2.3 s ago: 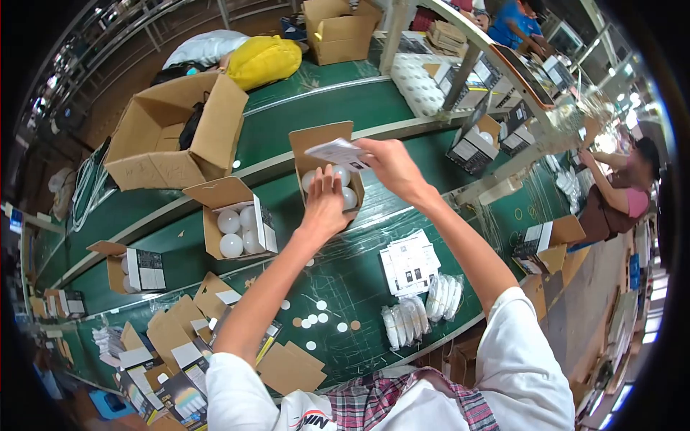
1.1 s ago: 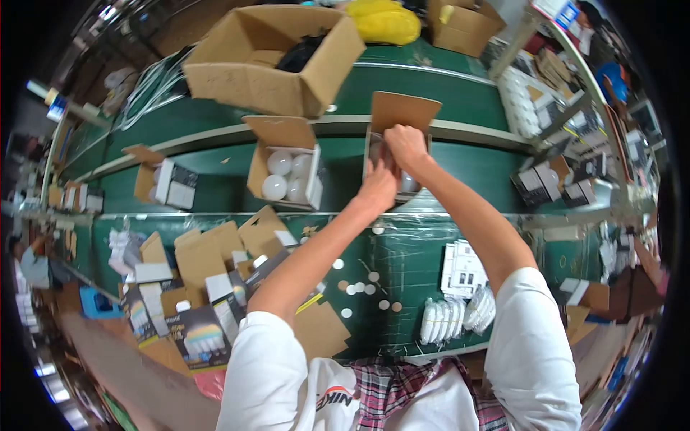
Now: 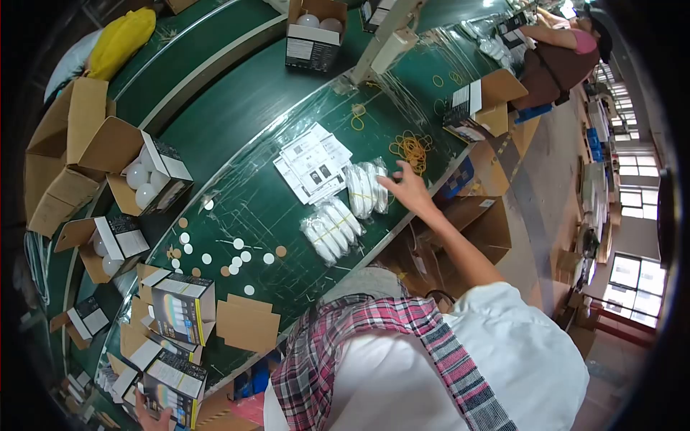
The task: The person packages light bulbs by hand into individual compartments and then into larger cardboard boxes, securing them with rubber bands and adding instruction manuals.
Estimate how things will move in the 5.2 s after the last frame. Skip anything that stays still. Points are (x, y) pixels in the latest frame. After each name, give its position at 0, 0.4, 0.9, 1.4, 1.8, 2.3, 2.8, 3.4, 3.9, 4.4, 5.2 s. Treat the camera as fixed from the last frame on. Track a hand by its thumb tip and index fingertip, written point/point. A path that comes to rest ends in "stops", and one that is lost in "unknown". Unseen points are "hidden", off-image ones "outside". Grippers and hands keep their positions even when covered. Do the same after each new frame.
open bulb box with cardboard insert: (172, 388) (170, 414) (247, 201) (245, 209) (245, 209) (245, 209) (245, 209) (245, 209) (245, 209) (236, 203) (241, 197)
bundle of bagged white remotes: (367, 187) (367, 187) (393, 174) (389, 219) (379, 201) (374, 147) (379, 145) (365, 150) (358, 146) stops
bagged white remote: hidden hidden hidden hidden hidden hidden hidden (360, 150) (327, 184) (235, 216) hidden
left hand: (159, 407)/(139, 388) outside (245, 241)/(240, 227) (389, 248)/(378, 238) (401, 256)/(392, 254) (329, 275)/(324, 264) (351, 221)/(345, 207) (359, 160)/(350, 165) (233, 238)/(200, 215) (207, 217)/(193, 195) (214, 214)/(200, 196)
right hand: (379, 181)/(402, 162) (350, 192)/(378, 151) (402, 163)/(397, 148) (411, 201)/(372, 180) (383, 182)/(367, 171) (371, 136)/(373, 120) (395, 126)/(381, 114) (371, 156)/(364, 154) (338, 187)/(325, 179) (226, 209)/(239, 196) (252, 207)/(244, 192)

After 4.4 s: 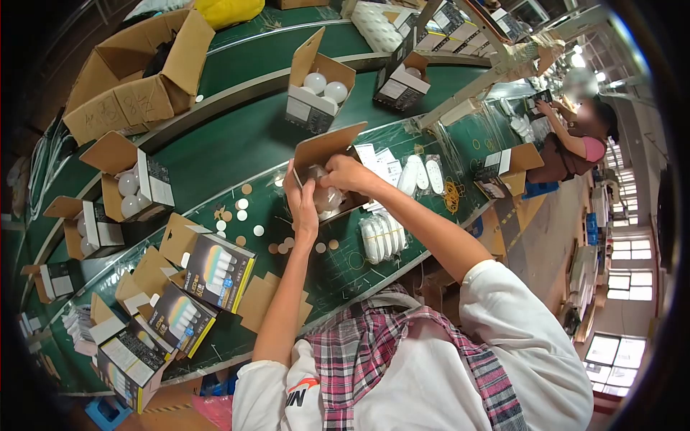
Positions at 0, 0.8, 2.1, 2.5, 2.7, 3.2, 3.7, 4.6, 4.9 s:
open bulb box with cardboard insert: (326, 183) (330, 180) (476, 160) (471, 153) (487, 155) (475, 147) stops
open bulb box with cardboard insert: (216, 269) (216, 269) (216, 269) (216, 269) (216, 269) (216, 269) (251, 251) (312, 163) (312, 163)
bagged white remote: (434, 175) (434, 175) (434, 175) (434, 175) (434, 175) (436, 175) (454, 182) (384, 208) (362, 190)
left hand: (310, 180)/(294, 159) (312, 182)/(297, 164) (285, 209)/(276, 191) (279, 210)/(265, 200) (224, 238)/(208, 220) (195, 272)/(167, 259) (252, 266)/(248, 246) (383, 211)/(365, 187) (320, 201)/(294, 169)
right hand: (323, 182)/(333, 177) (322, 198)/(318, 183) (513, 183)/(508, 178) (493, 172)/(495, 173) (494, 179)/(497, 174) (430, 175)/(436, 167) (456, 179)/(455, 172) (409, 212)/(397, 182) (372, 206)/(362, 192)

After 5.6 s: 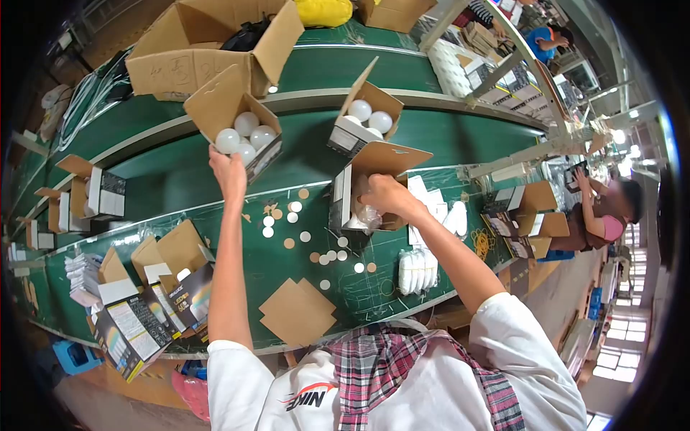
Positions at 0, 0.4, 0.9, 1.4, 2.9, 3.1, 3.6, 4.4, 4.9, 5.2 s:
open box of four bulbs: (246, 140) (241, 151) (250, 156) (260, 180) (277, 199) stops
open bulb box with cardboard insert: (364, 196) (364, 196) (364, 196) (364, 196) (393, 204) (392, 204) (389, 206) (394, 204) (385, 209) (412, 203)
bagged white remote: (367, 210) (386, 201) (373, 187) hidden hidden hidden (390, 212) hidden hidden hidden
left hand: (233, 153)/(211, 144) (228, 164)/(206, 153) (232, 173)/(218, 157) (234, 201)/(223, 183) (377, 209)/(361, 191) (380, 209)/(361, 190) (379, 210)/(362, 187) (379, 205)/(381, 203) (373, 216)/(372, 216) (412, 212)/(410, 210)
right hand: (367, 200)/(372, 198) (388, 187)/(388, 188) (380, 190)/(382, 184) (373, 190)/(374, 183) (380, 218)/(376, 212) (380, 212)/(379, 204) (418, 213)/(424, 211) (420, 211)/(421, 206) (415, 211)/(415, 209) (448, 214)/(443, 200)

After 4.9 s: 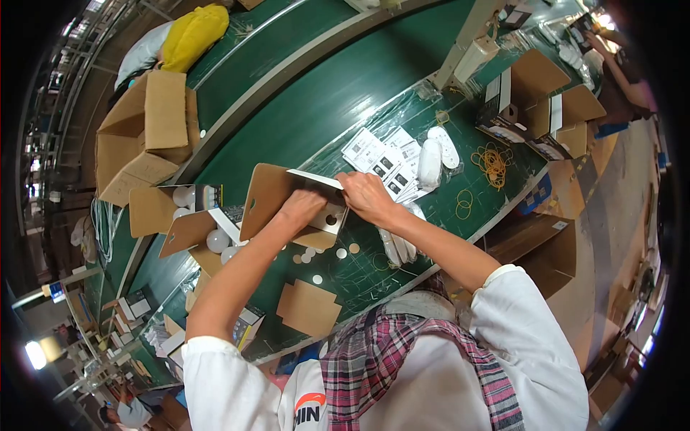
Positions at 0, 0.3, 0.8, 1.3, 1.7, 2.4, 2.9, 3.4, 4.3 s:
open box of four bulbs: (221, 242) (221, 242) (221, 242) (221, 242) (221, 242) (286, 200) (304, 200) (302, 200) (299, 197)
open bulb box with cardboard insert: (307, 208) (316, 197) (523, 171) (521, 168) (552, 181) (537, 164) (528, 160) stops
folded instruction manual: hidden hidden hidden hidden hidden hidden (388, 161) (388, 161) (406, 126)
left hand: (314, 210)/(317, 207) (320, 208)/(321, 203) (151, 253)/(153, 254) (166, 231)/(163, 227) (199, 219)/(187, 210) (267, 222)/(261, 219) (283, 219)/(279, 220) (279, 246)/(262, 228) (321, 219)/(285, 184)
right hand: (346, 189)/(346, 186) (368, 188)/(354, 173) (549, 197)/(547, 192) (539, 190)/(542, 189) (556, 201)/(562, 192) (527, 199)/(525, 194) (458, 182)/(461, 171) (389, 162)/(400, 140) (407, 132)/(407, 126)

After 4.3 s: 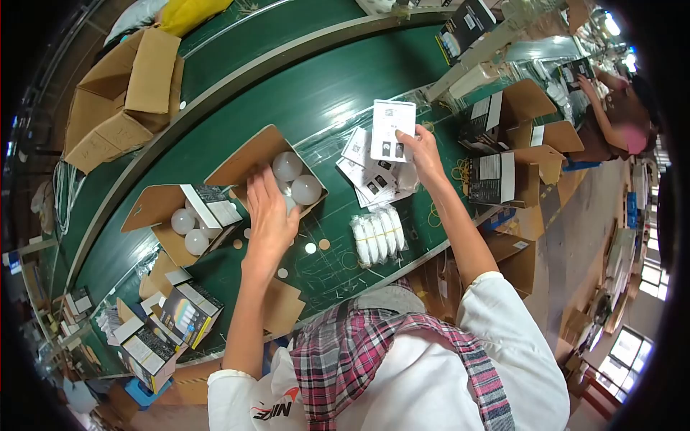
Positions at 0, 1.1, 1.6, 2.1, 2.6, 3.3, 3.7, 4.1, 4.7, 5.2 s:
open box of four bulbs: (282, 183) (293, 183) (296, 180) (298, 180) (300, 179) (293, 181) (284, 188) (246, 108) (245, 94) (245, 94)
folded instruction manual: (392, 130) (262, 172) (269, 175) (270, 170) hidden hidden hidden hidden hidden hidden
folded instruction manual: hidden hidden hidden hidden hidden hidden (366, 155) (373, 145) (170, 219) (160, 223)
left hand: (301, 209)/(269, 167) (306, 206)/(287, 172) (309, 211)/(296, 178) (309, 211)/(291, 174) (311, 219)/(294, 180) (307, 225)/(285, 186) (246, 201)/(244, 205) (209, 112)/(209, 119) (214, 245)/(174, 218) (215, 243)/(177, 222)
right hand: (399, 135)/(398, 130) (264, 180)/(256, 174) (271, 177)/(267, 172) (279, 172)/(277, 167) (279, 176)/(278, 171) (308, 144)/(298, 134) (372, 156)/(379, 135) (379, 142)/(384, 138) (185, 208)/(174, 206) (173, 215)/(168, 212)

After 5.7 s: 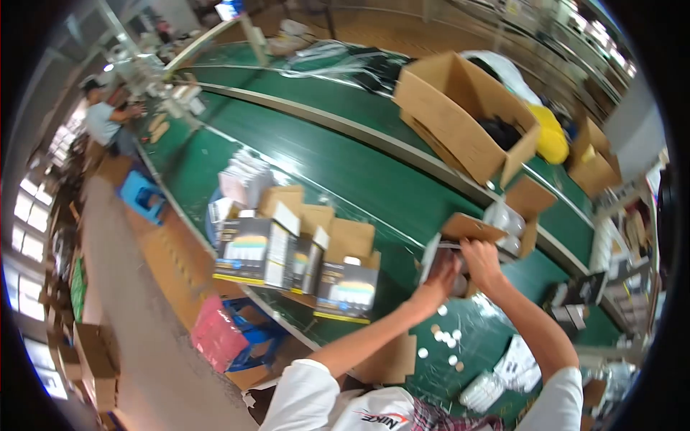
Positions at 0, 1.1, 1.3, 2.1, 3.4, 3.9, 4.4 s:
open box of four bulbs: (451, 264) (452, 266) (454, 268) (491, 287) (521, 233) stops
open box of four bulbs: (571, 302) (571, 302) (571, 302) (571, 302) (542, 284) (508, 307) (489, 302)
folded instruction manual: hidden hidden hidden (549, 352) (556, 355) (562, 341) (505, 284)
left hand: (446, 295)/(457, 260) (441, 293)/(460, 264) (444, 293)/(462, 267) (479, 318)/(490, 316) (557, 252)/(551, 242) (507, 268)/(508, 251) (470, 331)/(501, 301)
right hand: (471, 261)/(467, 248) (466, 259)/(465, 256) (464, 260)/(463, 259) (580, 331)/(583, 323) (554, 362)/(556, 351) (563, 347)/(563, 334) (517, 296)/(519, 291)

